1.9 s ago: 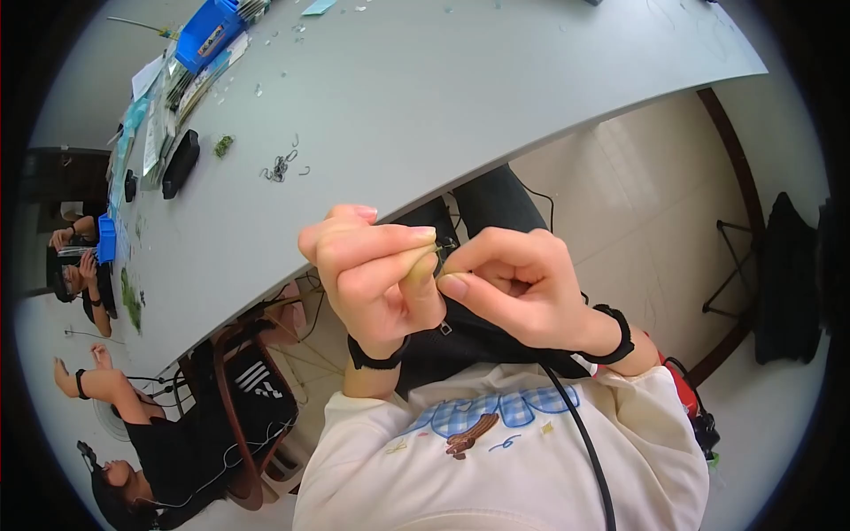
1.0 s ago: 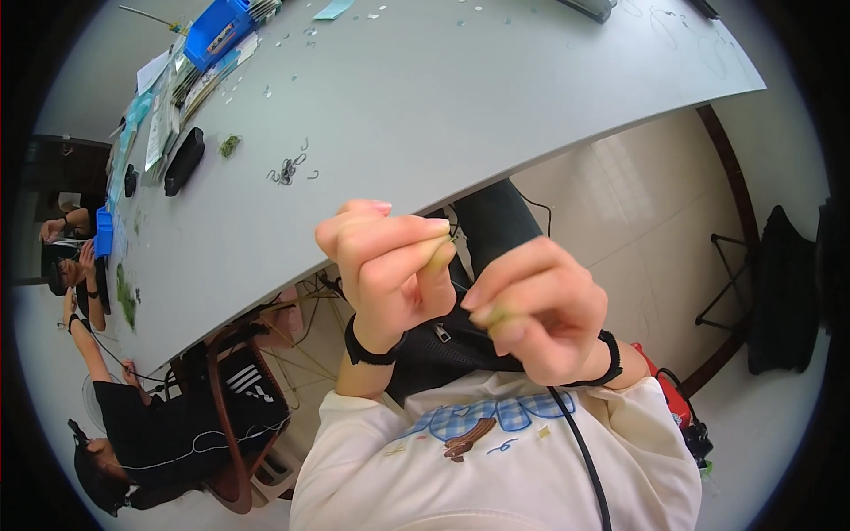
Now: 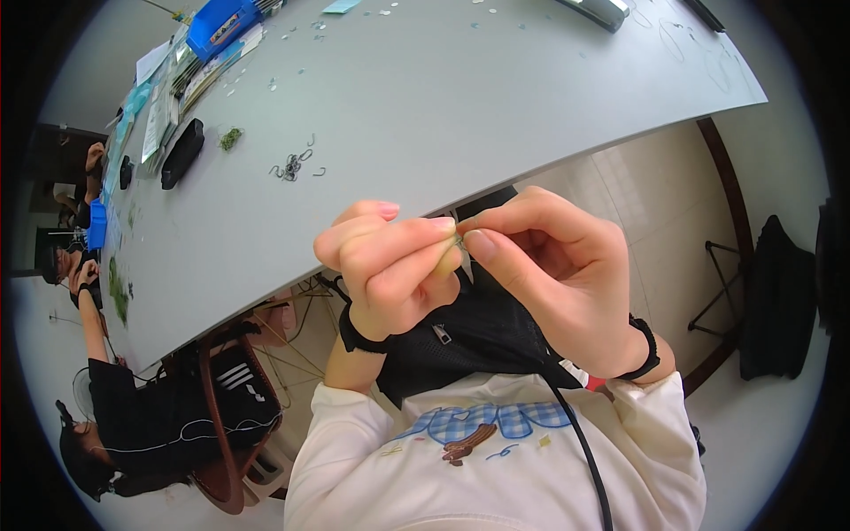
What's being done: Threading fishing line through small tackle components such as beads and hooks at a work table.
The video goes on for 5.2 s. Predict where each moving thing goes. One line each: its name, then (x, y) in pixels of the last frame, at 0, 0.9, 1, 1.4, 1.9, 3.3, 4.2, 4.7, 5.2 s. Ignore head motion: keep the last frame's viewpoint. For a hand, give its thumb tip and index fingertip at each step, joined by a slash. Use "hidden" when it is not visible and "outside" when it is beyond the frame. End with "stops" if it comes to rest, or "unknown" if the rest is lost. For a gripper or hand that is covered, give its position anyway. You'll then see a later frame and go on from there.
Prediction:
small fishing hook with green wrapping: (460, 235) (481, 213) (482, 209) (502, 212) (496, 187) (477, 134) (503, 151) (492, 146) (482, 139)
thin green fishing line: (465, 247) (485, 213) (476, 206) hidden hidden (494, 220) (507, 156) (504, 148) (501, 136)
left hand: (466, 233)/(451, 241) (483, 221)/(465, 205) (484, 215)/(460, 192) (467, 238)/(476, 201) (466, 207)/(473, 199) (459, 136)/(468, 142) (485, 161)/(488, 154) (476, 157)/(485, 155) (471, 154)/(474, 147)
right hand: (485, 244)/(477, 233) (503, 222)/(506, 220) (503, 216)/(506, 214) (508, 223)/(512, 220) (506, 199)/(510, 201) (547, 266)/(543, 251) (524, 149)/(508, 170) (525, 152)/(530, 152) (529, 140)/(528, 142)

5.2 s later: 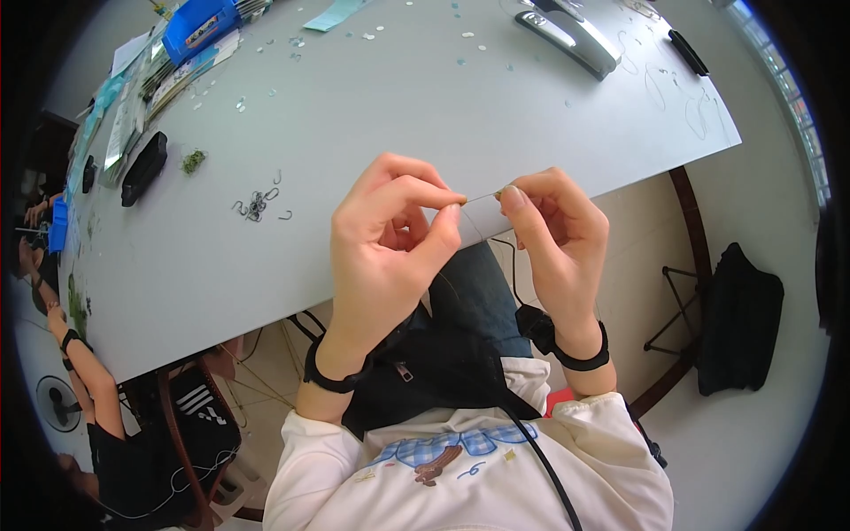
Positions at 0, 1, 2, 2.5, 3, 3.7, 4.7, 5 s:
small fishing hook with green wrapping: (464, 199) (447, 198) (452, 193) (455, 198) (447, 191) (443, 188) (447, 195) (446, 197)
thin green fishing line: (482, 196) (467, 174) (552, 118) (550, 129) (544, 137) (545, 125) (550, 129) (550, 131)
left hand: (450, 213)/(454, 208) (429, 201)/(433, 209) (435, 198)/(439, 205) (439, 205)/(443, 208) (425, 195)/(438, 203) (420, 189)/(433, 198) (430, 199)/(437, 206) (428, 200)/(433, 210)
right hand: (509, 201)/(508, 202) (510, 139)/(499, 152) (670, 52)/(658, 49) (657, 67)/(645, 69) (655, 71)/(642, 73) (662, 75)/(650, 76) (666, 77)/(655, 80) (671, 79)/(661, 79)

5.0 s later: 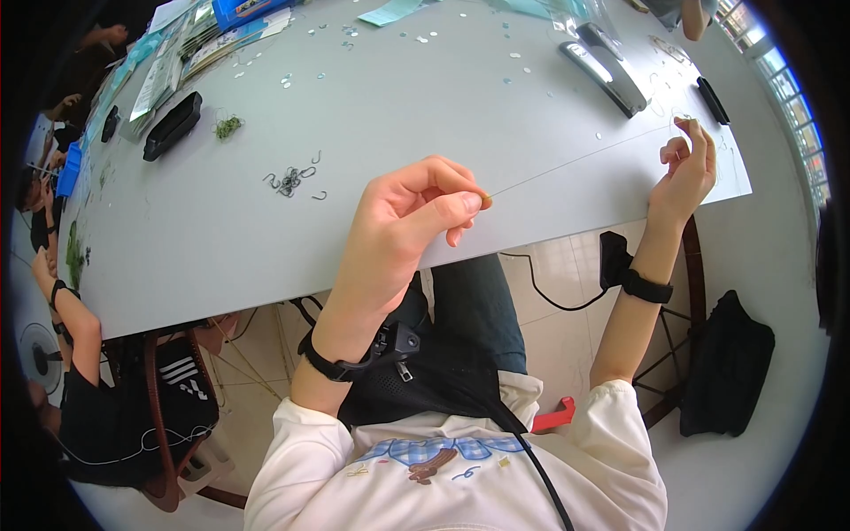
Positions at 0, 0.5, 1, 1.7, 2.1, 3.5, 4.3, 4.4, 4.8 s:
small fishing hook with green wrapping: (486, 200) (486, 203) (489, 204) (496, 190) (500, 199) (493, 199) (480, 186) (477, 184) (467, 178)
thin green fishing line: (582, 157) (590, 153) (611, 150) (615, 149) (616, 147) (598, 182) (614, 197) (621, 199) (608, 213)
left hand: (470, 200)/(471, 211) (469, 203)/(473, 212) (474, 204)/(474, 214) (478, 193)/(493, 193) (482, 197)/(495, 207) (477, 198)/(489, 214) (468, 186)/(472, 203) unknown
right hand: (695, 124)/(686, 123) (708, 112)/(698, 108) (739, 110)/(730, 106) (740, 105)/(731, 99) (735, 110)/(726, 105) (731, 117)/(717, 105) (769, 218)/(769, 221) (771, 225)/(771, 231) (757, 237)/(756, 250)

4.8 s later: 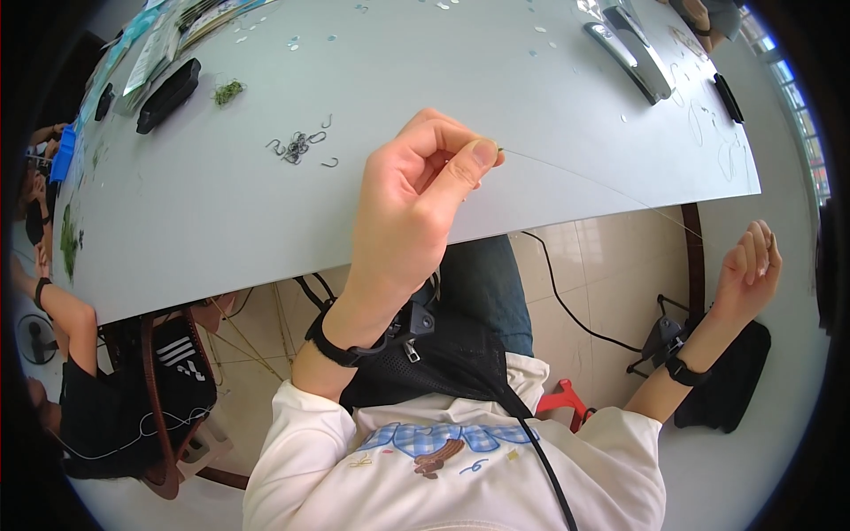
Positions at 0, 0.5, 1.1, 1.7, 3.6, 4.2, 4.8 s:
small fishing hook with green wrapping: (499, 150) (504, 162) (521, 241) (520, 222) (523, 222) (527, 231) (530, 234)
small dark fishing hook: hidden hidden (597, 117) (532, 152) (517, 133) stops
thin green fishing line: (635, 199) (568, 192) (590, 218) (537, 200) (531, 164) stops
left hand: (486, 144)/(491, 167) (487, 168)/(483, 169) (506, 254)/(489, 232) (499, 225)/(497, 217) (503, 225)/(501, 213) (513, 235)/(505, 223) (514, 239)/(508, 221)
right hand: (770, 240)/(769, 253) (716, 183)/(700, 185) (614, 138)/(616, 126) (549, 175)/(555, 177) (544, 232)/(541, 225) (544, 239)/(543, 231) (547, 242)/(545, 237)

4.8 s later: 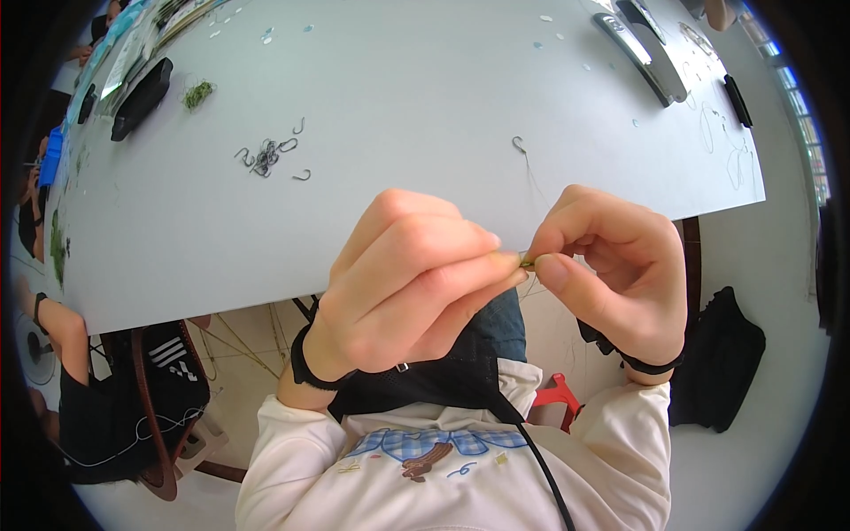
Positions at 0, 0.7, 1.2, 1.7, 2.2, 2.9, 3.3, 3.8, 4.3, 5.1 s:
small fishing hook with green wrapping: (527, 264) (529, 266) (519, 255) (507, 247) (500, 237) stops
thin green fishing line: (534, 183) (536, 188) (542, 201) (532, 183) (529, 178) (526, 168) (527, 172) stops
left hand: (508, 267)/(502, 253) (509, 269)/(505, 255) (493, 266)/(475, 245) (477, 253)/(465, 242) (462, 241)/(457, 239) (466, 249)/(457, 249) (461, 246)/(455, 244) (458, 246)/(452, 244) unknown
right hand: (546, 275)/(544, 268) (554, 279)/(549, 267) (544, 270)/(553, 256) (536, 268)/(536, 245) (528, 253)/(525, 238) (522, 240)/(516, 238) (538, 233)/(522, 223) (517, 265)/(524, 255) (521, 265)/(521, 253) (523, 258)/(518, 250)

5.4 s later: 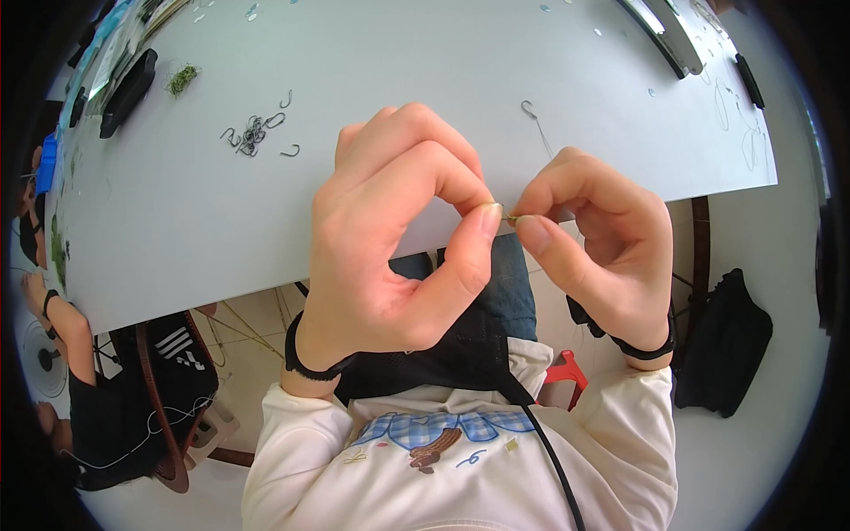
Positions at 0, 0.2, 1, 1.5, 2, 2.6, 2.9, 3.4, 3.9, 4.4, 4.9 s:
small fishing hook with green wrapping: (509, 219) (509, 218) (500, 203) (483, 203) (490, 192) (496, 197) (489, 176) (483, 174) (486, 177) (486, 172) (448, 128)
small dark fishing hook: (527, 108) (527, 108) (527, 108) (527, 108) (549, 101) (540, 101) (540, 101) (540, 101) (540, 101) (546, 121) (766, 213)
thin green fishing line: (546, 142) (546, 141) (554, 134) (502, 222) (508, 212) (559, 133) (509, 198) (494, 208) (494, 205) (496, 197) (497, 178)
left hand: (466, 220)/(458, 218) (464, 218)/(457, 216) (467, 202)/(453, 209) (458, 201)/(446, 207) (452, 190)/(445, 200) (457, 202)/(446, 196) (450, 189)/(449, 178) (443, 186)/(454, 168) (459, 182)/(452, 185) (461, 171)/(451, 180) (422, 121)/(442, 141)
right hand: (533, 238)/(529, 224) (531, 236)/(531, 226) (584, 172)/(596, 148) (551, 134)/(563, 119) (566, 126)/(567, 119) (518, 234)/(521, 219) (526, 234)/(527, 227) (501, 249)/(508, 239) (600, 205)/(615, 178) (566, 137)/(571, 125) (757, 221)/(742, 190)

